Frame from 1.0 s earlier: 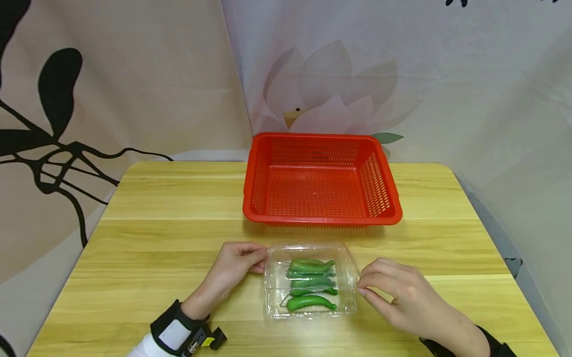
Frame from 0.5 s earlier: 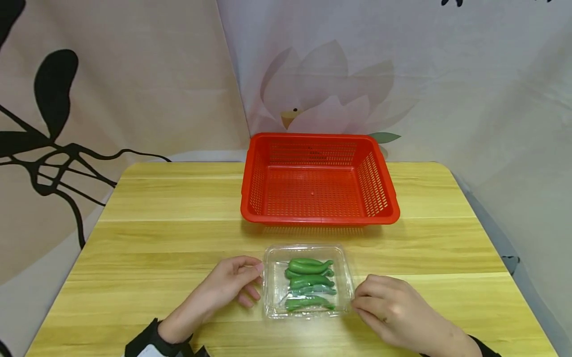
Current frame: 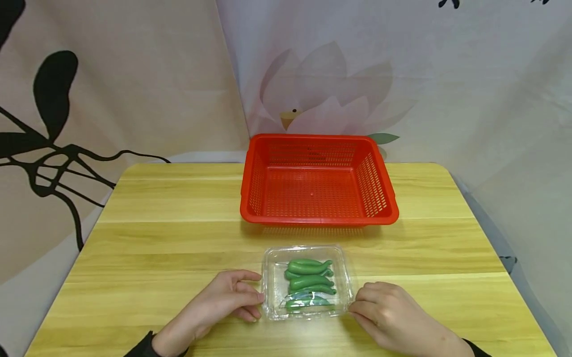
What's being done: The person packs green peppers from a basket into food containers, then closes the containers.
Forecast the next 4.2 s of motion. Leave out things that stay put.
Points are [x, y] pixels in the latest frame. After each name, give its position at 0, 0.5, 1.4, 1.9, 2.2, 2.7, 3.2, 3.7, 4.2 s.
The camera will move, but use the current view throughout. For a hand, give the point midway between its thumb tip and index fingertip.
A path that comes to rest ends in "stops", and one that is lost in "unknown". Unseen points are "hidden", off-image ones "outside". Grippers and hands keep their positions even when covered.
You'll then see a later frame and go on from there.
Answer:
left hand: [260, 287] [263, 292] [262, 291] [264, 293] [263, 293] [264, 294] [266, 298] [267, 300] unknown

